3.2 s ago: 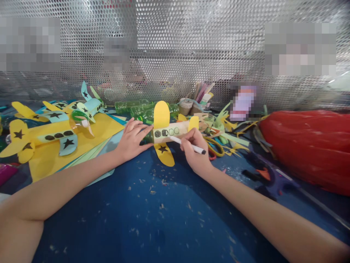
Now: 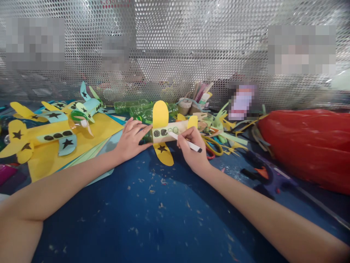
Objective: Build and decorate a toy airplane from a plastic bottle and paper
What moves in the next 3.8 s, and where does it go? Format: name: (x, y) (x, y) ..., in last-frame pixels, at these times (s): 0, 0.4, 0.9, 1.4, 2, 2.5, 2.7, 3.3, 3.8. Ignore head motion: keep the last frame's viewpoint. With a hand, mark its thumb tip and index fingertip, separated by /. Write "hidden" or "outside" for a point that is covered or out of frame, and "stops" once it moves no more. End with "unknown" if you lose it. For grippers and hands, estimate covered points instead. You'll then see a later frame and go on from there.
white marker with black end: (185, 142) (187, 143) (187, 143) (187, 144) (186, 144) (194, 140) (191, 141) stops
right hand: (178, 136)/(183, 139) (180, 138)/(185, 141) (180, 137)/(185, 141) (180, 139)/(185, 142) (180, 135)/(178, 141) (184, 131)/(189, 135) (182, 132)/(187, 135) (181, 134)/(184, 137) (181, 135)/(185, 138)

